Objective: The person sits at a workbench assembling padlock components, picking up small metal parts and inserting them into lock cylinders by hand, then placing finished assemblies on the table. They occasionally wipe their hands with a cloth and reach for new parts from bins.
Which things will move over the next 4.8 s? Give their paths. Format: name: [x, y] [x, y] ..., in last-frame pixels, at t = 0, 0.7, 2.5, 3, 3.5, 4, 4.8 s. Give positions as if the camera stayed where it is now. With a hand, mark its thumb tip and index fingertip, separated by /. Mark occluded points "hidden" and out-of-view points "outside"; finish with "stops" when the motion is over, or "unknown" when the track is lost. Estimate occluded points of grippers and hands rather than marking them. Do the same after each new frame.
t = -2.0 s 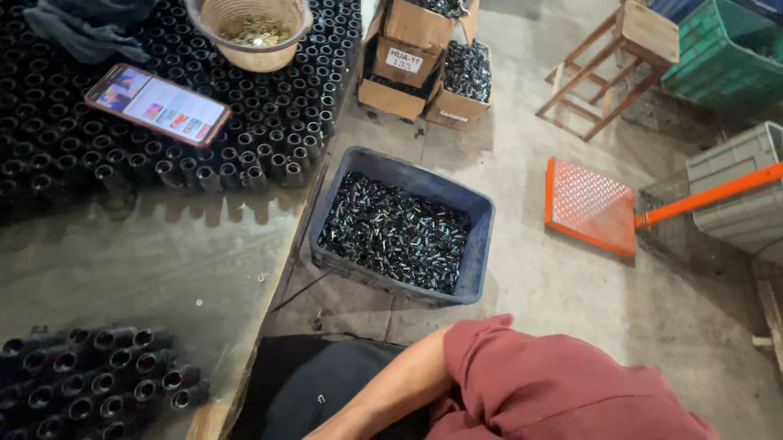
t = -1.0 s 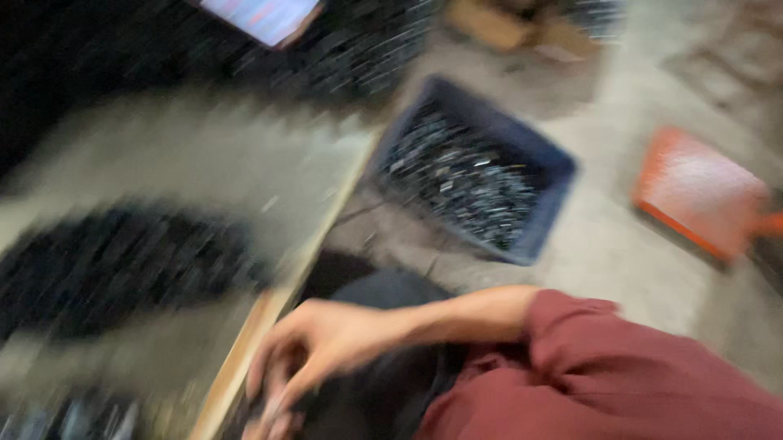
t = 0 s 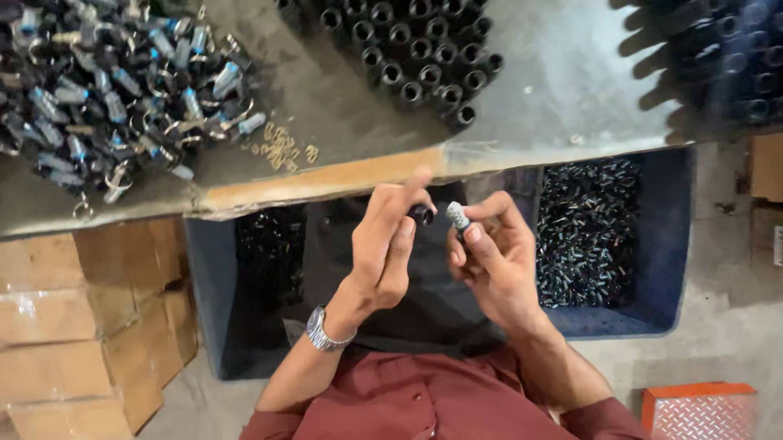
black tubular lock housing: [421, 214] [284, 280] hidden hidden hidden hidden hidden
silver lock core with keys: hidden hidden hidden [394, 237] [420, 249] [472, 208] [378, 239]
black tubular lock housing: hidden hidden hidden hidden [359, 52] [358, 48] [363, 231]
left hand: [404, 219]/[419, 177] [279, 270]/[302, 246] [408, 218]/[402, 214] [370, 236]/[378, 239] [407, 260]/[409, 246] [364, 59]/[343, 32] [370, 243]/[362, 215]
right hand: [468, 233]/[467, 220] [511, 210]/[520, 195] [415, 246]/[419, 227] [429, 242]/[432, 233] [427, 245]/[421, 225] [472, 197]/[463, 189] [369, 234]/[376, 218]

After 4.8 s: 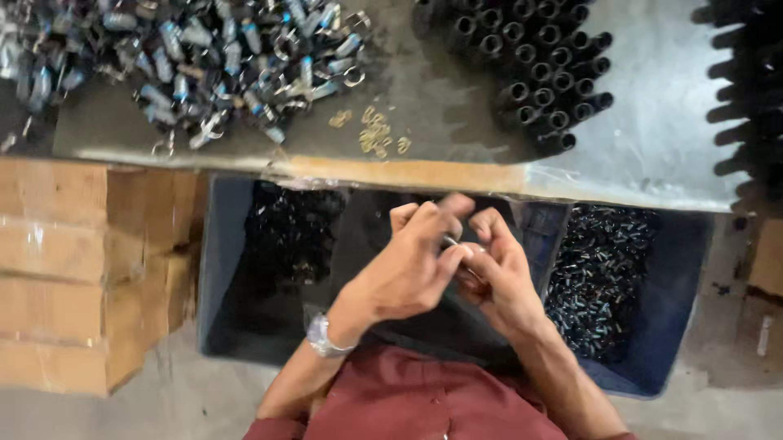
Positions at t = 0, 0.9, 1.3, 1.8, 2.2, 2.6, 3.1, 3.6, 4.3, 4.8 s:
silver lock core with keys: hidden [350, 158] [449, 229] [486, 247] [589, 247] [513, 221] [427, 265] [447, 225] [557, 194] [527, 223]
black tubular lock housing: hidden hidden hidden hidden [526, 99] [480, 222] [407, 258] [430, 218] [439, 166] [446, 128]
black tubular lock housing: hidden hidden hidden hidden hidden hidden hidden hidden [542, 131] [498, 218]
left hand: [445, 255]/[449, 226] [360, 166]/[350, 146] [437, 235]/[457, 228] [477, 250]/[478, 243] [530, 106]/[529, 80] [488, 228]/[499, 201] [423, 275]/[414, 231] [425, 219]/[434, 184] [537, 153]/[533, 116] [501, 230]/[508, 195]
right hand: [454, 246]/[465, 232] [468, 211]/[470, 202] [464, 232]/[474, 225] [497, 249]/[498, 225] [596, 240]/[586, 228] [525, 229]/[520, 217] [436, 262]/[437, 251] [458, 232]/[458, 252] [572, 204]/[549, 232] [545, 234]/[526, 260]

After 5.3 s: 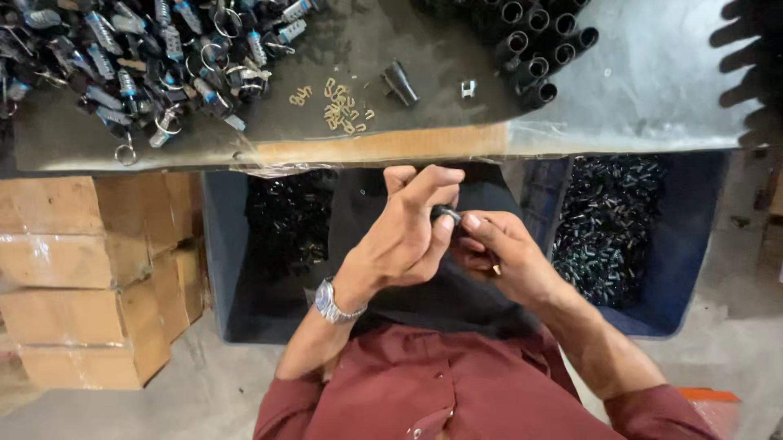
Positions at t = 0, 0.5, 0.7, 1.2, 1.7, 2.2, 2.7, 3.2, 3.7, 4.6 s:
silver lock core with keys: [460, 221] [448, 232] [446, 223] hidden hidden hidden hidden hidden hidden hidden
black tubular lock housing: [400, 84] [400, 84] [400, 84] [400, 84] [400, 84] [429, 133] [432, 130] [433, 85] stops
small silver metal insert: [467, 88] [467, 88] [467, 88] [467, 88] [467, 90] [462, 129] hidden hidden hidden hidden
silver lock core with keys: hidden hidden hidden hidden hidden hidden hidden hidden [305, 143] [464, 186]
left hand: [448, 219]/[461, 175] [436, 229]/[443, 204] [439, 219]/[442, 196] [434, 209]/[443, 187] [369, 160]/[401, 123] [439, 147]/[425, 114] [439, 145]/[420, 113] [309, 47]/[300, 14] [328, 132]/[291, 124] [443, 215]/[443, 194]
right hand: [472, 217]/[475, 247] [455, 221]/[459, 250] [454, 215]/[463, 241] [462, 201]/[468, 239] [450, 103]/[472, 82] [463, 134]/[473, 115] [442, 130]/[434, 116] [423, 164]/[432, 153] [414, 160]/[410, 146] [475, 182]/[468, 166]

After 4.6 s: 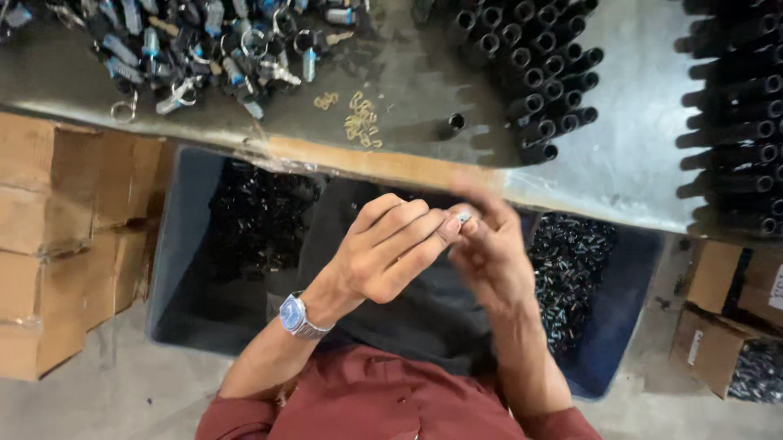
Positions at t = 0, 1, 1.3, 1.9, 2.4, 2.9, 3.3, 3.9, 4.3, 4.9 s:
black tubular lock housing: [453, 126] [435, 230] [435, 243] hidden hidden hidden hidden hidden hidden hidden
silver lock core with keys: [462, 219] [450, 236] hidden hidden hidden hidden hidden hidden hidden hidden
silver lock core with keys: hidden hidden hidden hidden [372, 175] [436, 238] [465, 248] [510, 252] [547, 258] [483, 237]
left hand: [442, 241]/[449, 221] [437, 238]/[452, 216] [426, 248]/[442, 232] [312, 136]/[305, 120] [373, 174]/[370, 162] [424, 230]/[428, 229] [455, 235]/[457, 232] [505, 255]/[505, 249] [538, 186]/[528, 168] [486, 240]/[493, 223]
right hand: [470, 218]/[465, 202] [456, 250]/[459, 236] [434, 254]/[454, 243] [386, 194]/[393, 167] [454, 221]/[458, 207] [452, 238]/[460, 233] [483, 249]/[492, 245] [514, 262]/[529, 243] [558, 267]/[558, 253] [499, 250]/[496, 244]

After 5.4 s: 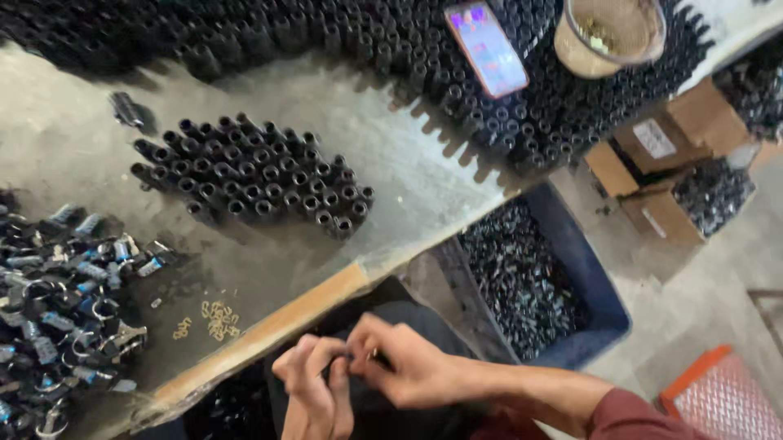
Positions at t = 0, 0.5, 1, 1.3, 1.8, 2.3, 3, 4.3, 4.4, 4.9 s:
silver lock core with keys: hidden hidden hidden hidden [123, 398] [221, 362] [341, 333] [423, 293] [433, 278] [393, 281]
black tubular lock housing: [343, 229] [343, 229] [343, 229] [343, 229] [343, 229] [343, 229] [343, 229] [343, 229] [343, 229] [350, 294]
left hand: [342, 359]/[298, 340] [241, 340]/[213, 325] [164, 294]/[159, 278] [164, 323]/[152, 319] [122, 372]/[106, 359] [227, 333]/[263, 330] [331, 346]/[334, 328] [336, 265]/[326, 257] [345, 247]/[322, 233] [362, 295]/[346, 277]
right hand: [354, 363]/[362, 349] [265, 359]/[248, 307] [256, 361]/[227, 321] [273, 324]/[245, 318] [434, 235]/[424, 225] [516, 60]/[515, 55] [356, 329]/[359, 318] [423, 292]/[416, 293] [434, 270]/[423, 280] [409, 277]/[370, 263]

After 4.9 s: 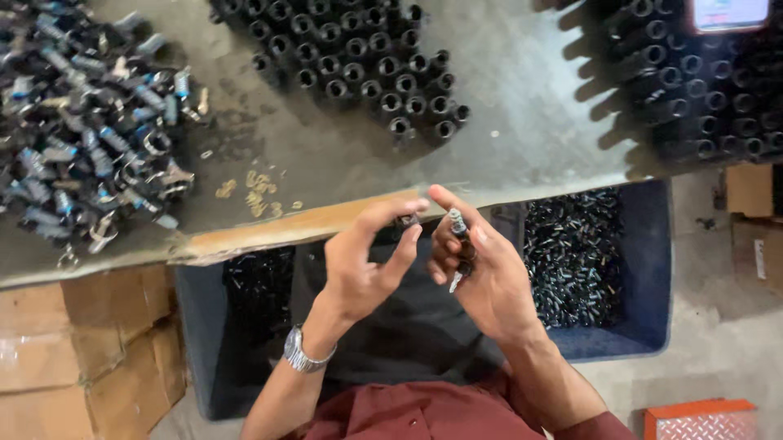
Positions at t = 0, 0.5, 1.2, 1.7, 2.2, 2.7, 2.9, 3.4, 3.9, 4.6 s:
silver lock core with keys: [458, 225] [414, 256] [391, 277] [387, 273] [388, 273] [391, 278] [392, 280] [390, 297] [397, 275] hidden
black tubular lock housing: [407, 222] [367, 261] [356, 277] [355, 283] [349, 284] [350, 289] [353, 291] [352, 302] [349, 284] hidden
left hand: [419, 227]/[410, 203] [401, 261]/[404, 241] [388, 291]/[396, 273] [393, 292]/[389, 277] [386, 290]/[390, 283] [385, 294]/[392, 287] [391, 299]/[393, 290] [384, 323]/[377, 294] [356, 287]/[289, 250] [375, 311]/[370, 262]
right hand: [480, 230]/[439, 194] [421, 271]/[415, 221] [405, 287]/[405, 259] [392, 272]/[393, 261] [430, 259]/[433, 250] [410, 271]/[409, 263] [406, 276]/[405, 268] [398, 298]/[395, 280] [410, 266]/[394, 266] [392, 290]/[407, 270]

